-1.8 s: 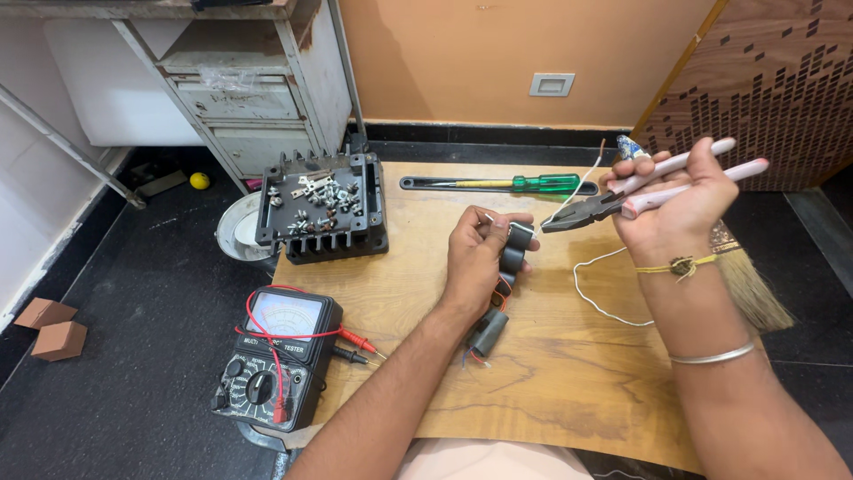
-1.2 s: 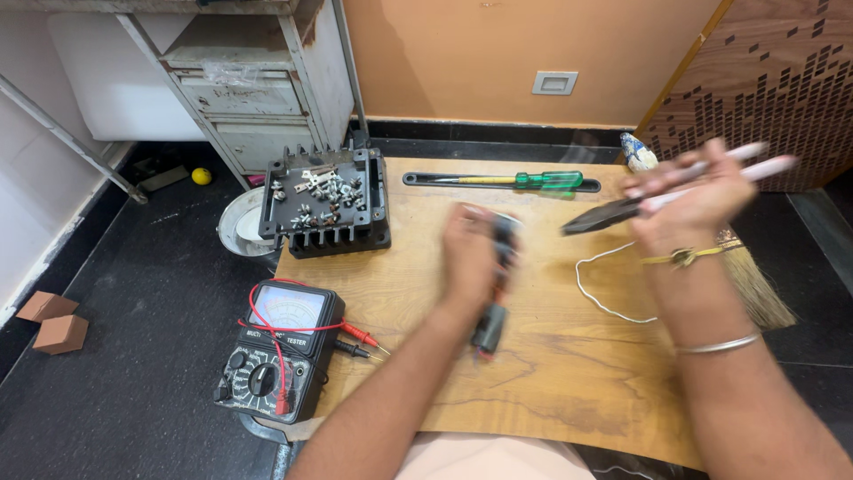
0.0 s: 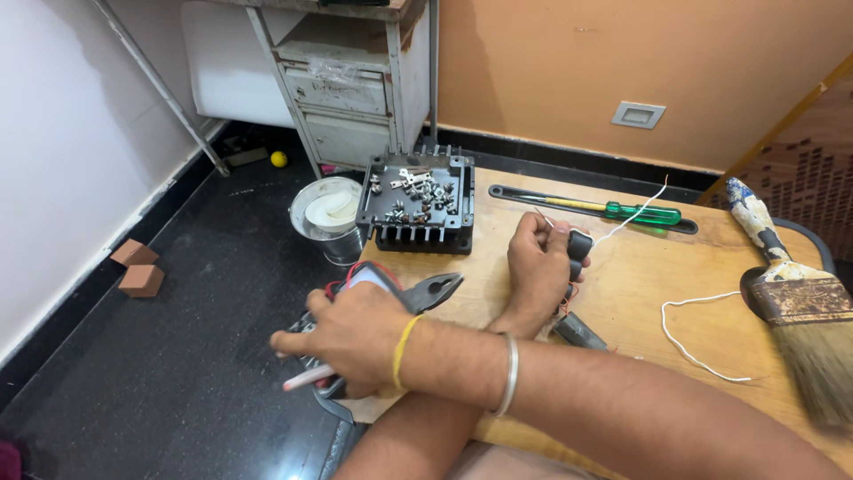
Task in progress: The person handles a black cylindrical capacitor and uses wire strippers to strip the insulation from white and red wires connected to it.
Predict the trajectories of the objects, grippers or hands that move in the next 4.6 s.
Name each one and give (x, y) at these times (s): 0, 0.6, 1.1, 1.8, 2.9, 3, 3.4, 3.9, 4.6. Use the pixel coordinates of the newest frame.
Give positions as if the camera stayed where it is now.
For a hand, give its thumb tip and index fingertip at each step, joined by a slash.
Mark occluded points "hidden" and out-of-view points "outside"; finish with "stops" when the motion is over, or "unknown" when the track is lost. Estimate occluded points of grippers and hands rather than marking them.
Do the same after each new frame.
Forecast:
black cylindrical capacitor assembly with wires: (573, 269) (621, 280) (586, 361) (621, 292) (597, 286) (601, 285) (616, 288) (626, 284) (633, 295)
pliers with pink handles: (407, 301) (458, 303) (449, 334) (451, 276) (766, 250) (740, 248) (726, 252) (727, 256) (743, 267)
black analog multimeter with test leads: (349, 320) (409, 325) (369, 375) (396, 324) (415, 316) stops
left hand: (564, 220)/(560, 233) (604, 254)/(596, 266) (616, 269)/(606, 279) (613, 266)/(602, 274) (581, 233)/(581, 246) (584, 233)/(584, 245) (598, 231)/(598, 244) (614, 233)/(603, 249) (619, 241)/(614, 257)
right hand: (352, 389)/(272, 348) (456, 361)/(373, 287) outside/(292, 311) (434, 375)/(336, 364) outside outside/(820, 201) (834, 244)/(812, 213) (821, 234)/(801, 223) (835, 234)/(811, 246)

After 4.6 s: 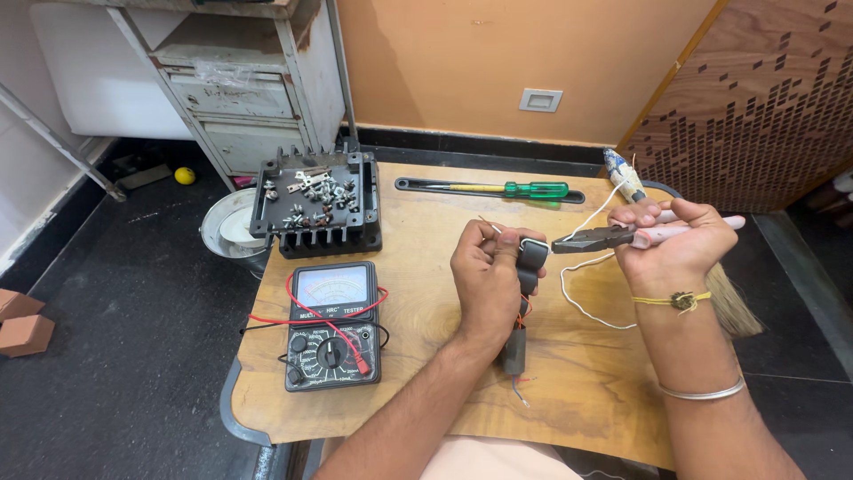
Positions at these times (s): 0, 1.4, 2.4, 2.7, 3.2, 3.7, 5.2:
black cylindrical capacitor assembly with wires: (528, 276) (519, 267) (515, 265) (509, 262) (510, 266) (497, 259) (508, 277)
pliers with pink handles: (622, 236) (623, 236) (579, 229) (557, 253) (571, 235) (577, 296) (610, 342)
left hand: (510, 227)/(507, 243) (501, 222)/(502, 235) (504, 234)/(510, 242) (491, 228)/(498, 231) (494, 226)/(496, 240) (480, 217)/(484, 227) (513, 236)/(521, 242)
right hand: (685, 198)/(669, 211) (713, 201)/(682, 176) (642, 225)/(690, 135) (583, 263)/(640, 225) (621, 233)/(674, 187) (546, 308)/(564, 275) (571, 215)/(566, 211)

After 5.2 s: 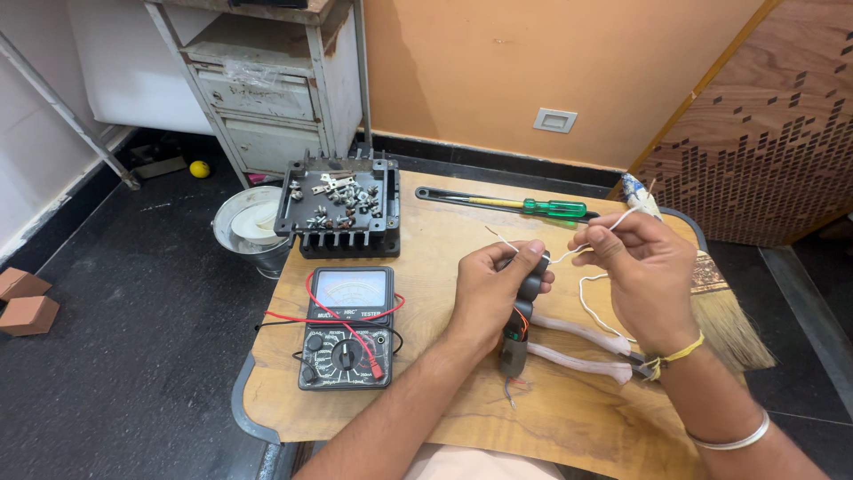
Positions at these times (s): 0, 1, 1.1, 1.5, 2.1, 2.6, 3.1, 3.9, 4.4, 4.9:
black cylindrical capacitor assembly with wires: (528, 287) (530, 267) (532, 270) (546, 278) (556, 271) (558, 282) (551, 258) (565, 256) (563, 261) (560, 270)
left hand: (536, 246)/(543, 253) (558, 261)/(538, 278) (562, 266)/(544, 276) (580, 286)/(549, 297) (594, 282)/(562, 294) (587, 299)/(554, 302) (577, 275)/(541, 268) (584, 276)/(549, 255) (578, 284)/(546, 255) (576, 290)/(552, 262)
right hand: (596, 230)/(591, 226) (662, 244)/(636, 234) (647, 233)/(620, 229) (558, 210)/(545, 218) (564, 187)/(553, 180) (591, 216)/(584, 198) (584, 218)/(581, 218) (589, 226)/(578, 227) (596, 241)/(600, 244) (591, 251)/(592, 253)

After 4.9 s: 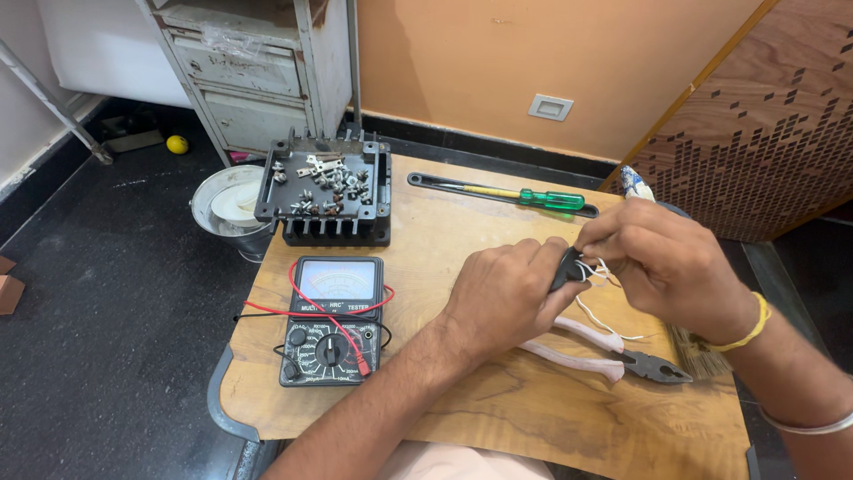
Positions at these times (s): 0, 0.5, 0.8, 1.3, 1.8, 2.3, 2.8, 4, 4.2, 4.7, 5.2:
black cylindrical capacitor assembly with wires: (566, 269) (550, 246) (556, 247) (565, 254) (537, 247) (537, 248) (535, 246) (541, 254) (545, 262) (545, 268) (511, 240)
left hand: (583, 291)/(558, 261) (569, 260)/(537, 238) (568, 263)/(542, 239) (572, 272)/(545, 253) (568, 256)/(546, 246) (564, 259)/(536, 250) (569, 254)/(532, 248) (575, 273)/(542, 261) (577, 284)/(547, 270) (565, 286)/(540, 267) (550, 231)/(533, 244)
right hand: (600, 251)/(603, 253) (578, 254)/(596, 222) (588, 244)/(598, 227) (588, 253)/(581, 247) (577, 247)/(585, 228) (581, 247)/(566, 227) (583, 252)/(563, 236) (582, 249)/(571, 235) (584, 255)/(573, 249) (563, 260)/(562, 252) (593, 270)/(590, 258)

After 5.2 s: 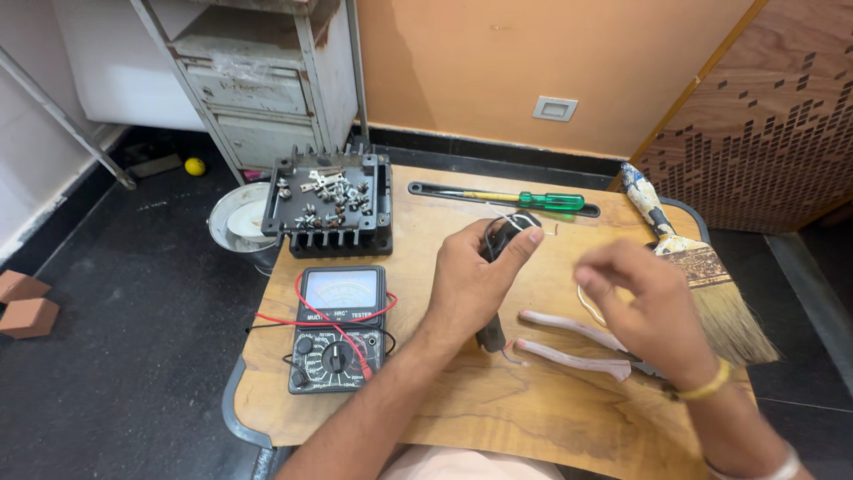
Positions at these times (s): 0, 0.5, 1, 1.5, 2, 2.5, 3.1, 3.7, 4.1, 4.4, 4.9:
black cylindrical capacitor assembly with wires: (501, 243) (489, 243) (502, 254) (502, 253) (505, 242) (511, 248) (542, 258) (554, 266) stops
pliers with pink handles: (625, 359) (635, 355) (693, 239) (643, 218) (630, 216) (651, 204) (660, 187) (685, 186) (692, 174) (676, 185) (681, 184)
left hand: (537, 232)/(523, 245) (511, 225)/(506, 246) (533, 241)/(510, 258) (534, 238)/(505, 245) (532, 222)/(521, 246) (520, 195)/(514, 234) (540, 206)/(549, 245) (537, 221)/(563, 262) (549, 216)/(561, 249) (543, 225)/(559, 246) (551, 240)/(567, 246)
right hand: (584, 269)/(582, 257) (570, 373)/(556, 325) (815, 207)/(836, 141) (776, 186)/(800, 122) (749, 186)/(776, 147) (799, 165)/(804, 163) (734, 138)/(724, 158) (788, 123)/(769, 142) (824, 110)/(802, 131) (788, 129)/(763, 143) (800, 125)/(775, 143)

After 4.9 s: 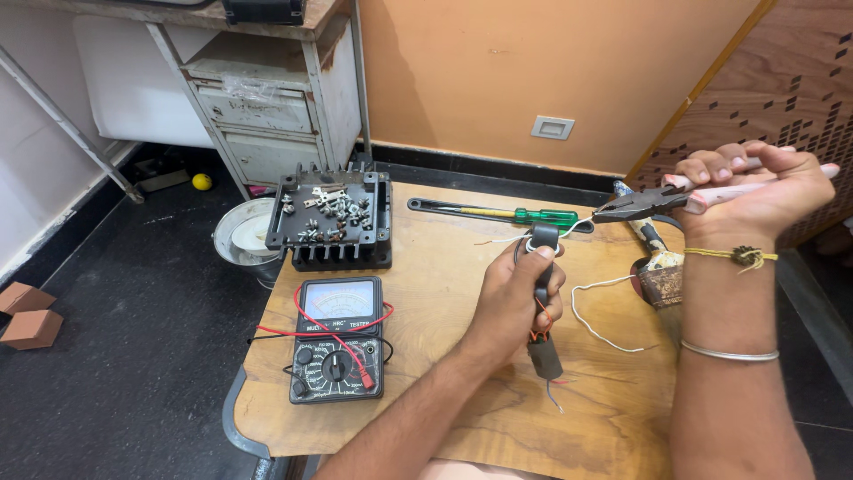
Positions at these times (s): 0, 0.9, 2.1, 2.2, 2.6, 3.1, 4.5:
black cylindrical capacitor assembly with wires: (542, 273) (537, 267) (491, 281) (488, 283) (492, 286) (497, 296) (536, 291)
pliers with pink handles: (670, 197) (666, 202) (657, 261) (657, 243) (642, 229) (649, 241) (643, 186)
left hand: (544, 251)/(559, 256) (519, 231)/(554, 251) (478, 234)/(515, 241) (474, 232)/(514, 245) (479, 237)/(523, 254) (496, 250)/(520, 257) (534, 243)/(539, 245)
right hand: (781, 142)/(759, 158) (770, 149)/(751, 172) (771, 207)/(733, 180) (781, 208)/(739, 175) (770, 195)/(736, 162) (769, 186)/(737, 184) (721, 112)/(698, 118)

